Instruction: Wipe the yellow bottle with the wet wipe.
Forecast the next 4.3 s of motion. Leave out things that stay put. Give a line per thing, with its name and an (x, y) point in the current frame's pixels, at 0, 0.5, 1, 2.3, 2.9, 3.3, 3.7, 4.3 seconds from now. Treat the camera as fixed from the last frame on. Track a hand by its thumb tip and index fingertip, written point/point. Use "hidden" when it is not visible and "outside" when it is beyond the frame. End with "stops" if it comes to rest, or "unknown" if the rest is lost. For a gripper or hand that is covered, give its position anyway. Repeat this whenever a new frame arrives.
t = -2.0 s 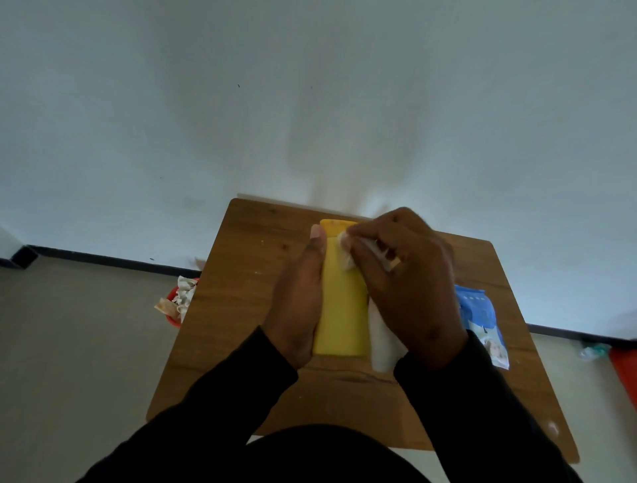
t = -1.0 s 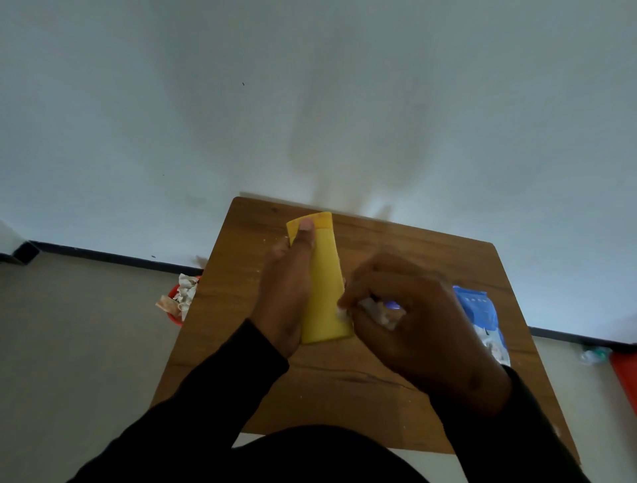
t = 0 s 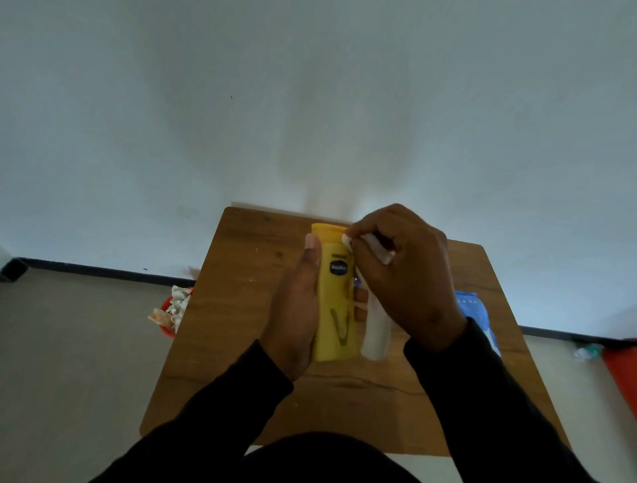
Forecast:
yellow lotion bottle: (334, 293) (309, 279) (329, 287) (350, 297) (340, 300) (350, 293) (348, 290) hidden
white wet wipe: (376, 304) (345, 380) (382, 330) (418, 305) (392, 317) (393, 304) (396, 290) (371, 314)
left hand: (309, 239)/(355, 250) (277, 230)/(332, 248) (365, 283)/(363, 271) (380, 297)/(375, 300) (386, 294)/(371, 291) (380, 290)/(371, 287) (376, 289)/(369, 289) (385, 291)/(376, 288)
right hand: (357, 239)/(351, 239) (335, 340)/(327, 340) (369, 277)/(374, 268) (387, 268)/(396, 258) (359, 290)/(367, 278) (369, 265)/(376, 259) (372, 254)/(380, 247) (341, 288)/(349, 281)

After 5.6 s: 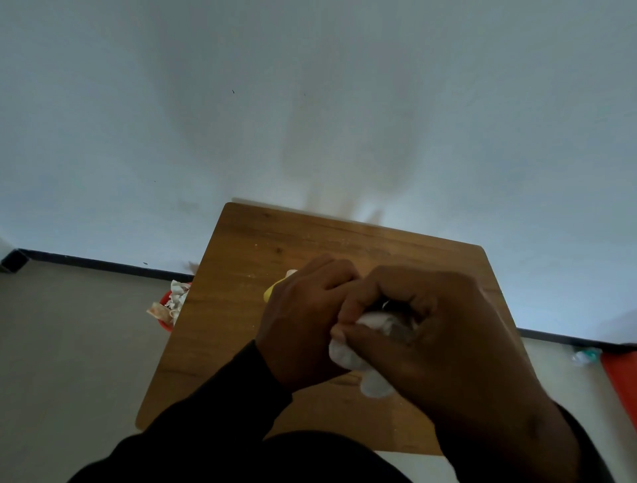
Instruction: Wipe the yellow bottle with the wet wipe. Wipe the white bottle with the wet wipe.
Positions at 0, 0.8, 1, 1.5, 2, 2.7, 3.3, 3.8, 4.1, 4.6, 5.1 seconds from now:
yellow lotion bottle: (272, 292) (337, 320) (335, 313) (334, 324) (279, 251) (236, 267) (228, 276) stops
white wet wipe: (368, 349) (391, 301) (373, 305) (340, 251) (369, 303) (267, 339) (256, 339) (260, 335) (310, 354) (303, 331) (381, 272)
white bottle with orange-rimmed cap: (291, 274) (291, 274) (291, 274) (291, 274) (291, 274) (291, 274) (291, 274) (291, 274) (291, 274) (293, 278) (337, 250)
left hand: (380, 313)/(368, 309) (377, 291)/(380, 279) (356, 282)/(358, 255) (359, 274)/(364, 267) (288, 254)/(277, 225) (237, 267)/(235, 251) (228, 278)/(228, 260) (235, 261)/(221, 244) (277, 307)/(272, 293) (296, 290)/(295, 284) (345, 245)/(350, 248)
right hand: (331, 338)/(341, 329) (373, 252)/(376, 244) (353, 258)/(357, 254) (333, 236)/(330, 233) (349, 253)/(346, 233) (252, 311)/(254, 274) (232, 314)/(240, 283) (255, 307)/(251, 283) (304, 325)/(299, 319) (300, 300)/(297, 296) (391, 239)/(386, 227)

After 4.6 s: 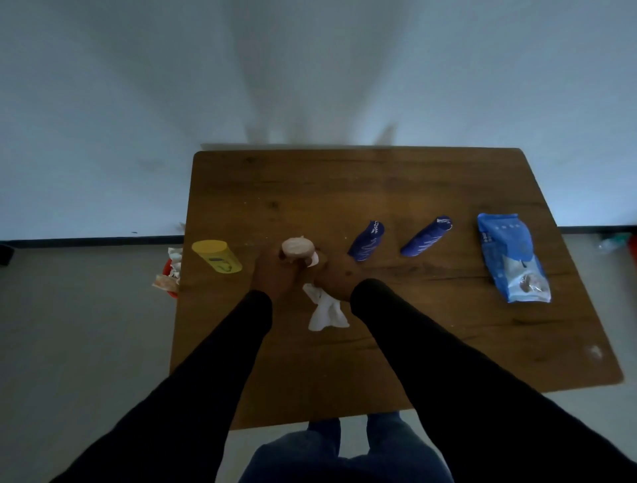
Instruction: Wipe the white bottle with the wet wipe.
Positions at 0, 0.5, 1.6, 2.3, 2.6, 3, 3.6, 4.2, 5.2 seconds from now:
white wet wipe: (324, 309) (437, 259) outside outside outside outside outside outside outside
white bottle with orange-rimmed cap: (300, 251) (357, 242) outside outside outside outside outside outside outside
left hand: (305, 258)/(303, 250) (371, 217)/(379, 222) outside outside outside outside outside outside outside
right hand: (313, 273)/(309, 268) (447, 201)/(442, 186) outside outside outside outside outside outside outside

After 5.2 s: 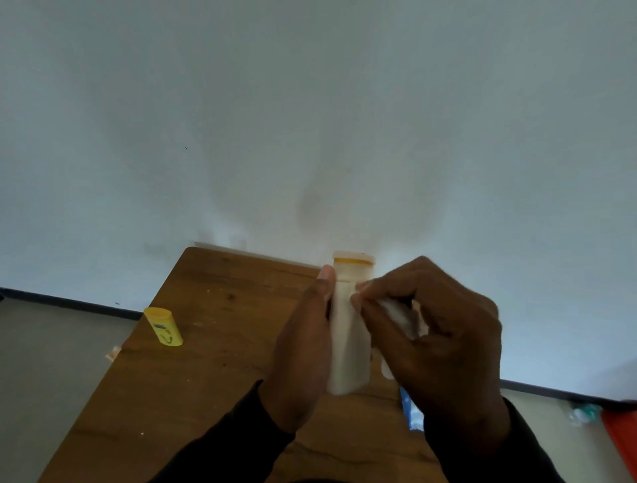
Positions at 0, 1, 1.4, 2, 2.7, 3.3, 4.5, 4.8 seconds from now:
white wet wipe: (398, 321) (372, 332) (377, 334) (386, 341) (405, 359) (413, 373) (407, 378) (395, 384)
left hand: (333, 261)/(377, 275) (321, 278)/(386, 313) (323, 274)/(366, 289) (323, 276)/(372, 290) (323, 271)/(379, 291) (321, 264)/(390, 282) (311, 268)/(375, 277) (312, 269)/(372, 279)
right hand: (364, 291)/(371, 297) (338, 300)/(340, 308) (339, 302)/(343, 311) (345, 312)/(350, 320) (365, 296)/(371, 301) (379, 304)/(389, 310) (369, 322)/(377, 322) (354, 323)/(361, 323)

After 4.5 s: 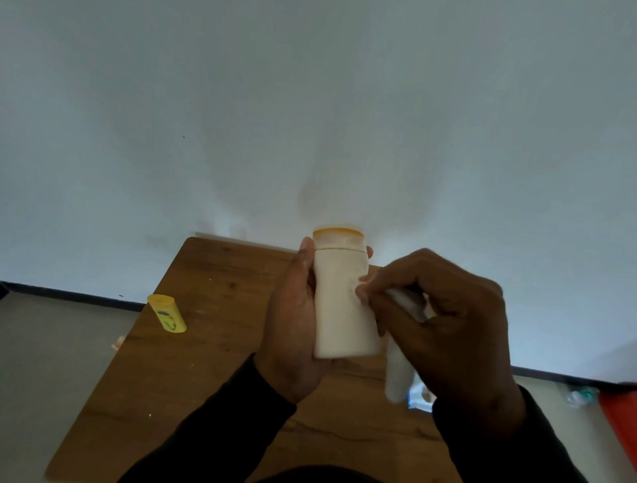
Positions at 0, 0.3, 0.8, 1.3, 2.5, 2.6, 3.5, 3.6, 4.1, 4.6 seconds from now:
white wet wipe: (400, 344) (389, 349) (364, 340) (383, 323) (401, 346) (397, 365) (395, 362) (394, 351) (380, 358) (373, 365)
white bottle with orange-rimmed cap: (343, 293) (342, 296) (334, 290) (327, 288) (334, 287) (335, 287) (335, 293) (334, 296) (333, 300) (339, 300)
left hand: (308, 245)/(371, 253) (309, 246)/(367, 256) (310, 246)/(359, 269) (302, 238)/(350, 262) (307, 240)/(360, 257) (307, 240)/(361, 255) (306, 245)/(365, 258) (306, 247)/(364, 258) (308, 253)/(354, 264) (315, 256)/(368, 269)
right hand: (364, 293)/(372, 293) (350, 294)/(357, 294) (327, 321)/(330, 323) (344, 306)/(351, 308) (368, 319)/(374, 315) (369, 312)/(375, 308) (356, 314)/(365, 312) (351, 336)/(361, 333) (344, 315)/(350, 315) (335, 325)/(339, 325)

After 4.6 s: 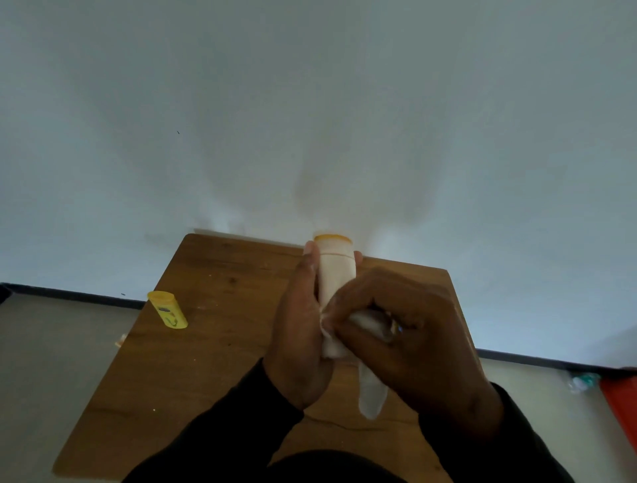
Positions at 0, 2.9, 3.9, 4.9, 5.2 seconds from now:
white wet wipe: (370, 354) (404, 268) (413, 313) (407, 335) (405, 340)
white bottle with orange-rimmed cap: (336, 291) (361, 314) (366, 317) (360, 299) (357, 297)
left hand: (311, 247)/(365, 259) (356, 256)/(370, 266) (347, 251)/(385, 283) (332, 237)/(385, 256) (328, 239)/(381, 254)
right hand: (332, 315)/(335, 315) (372, 249)/(380, 248) (373, 275)/(380, 280) (377, 267)/(385, 269) (372, 274)/(382, 279)

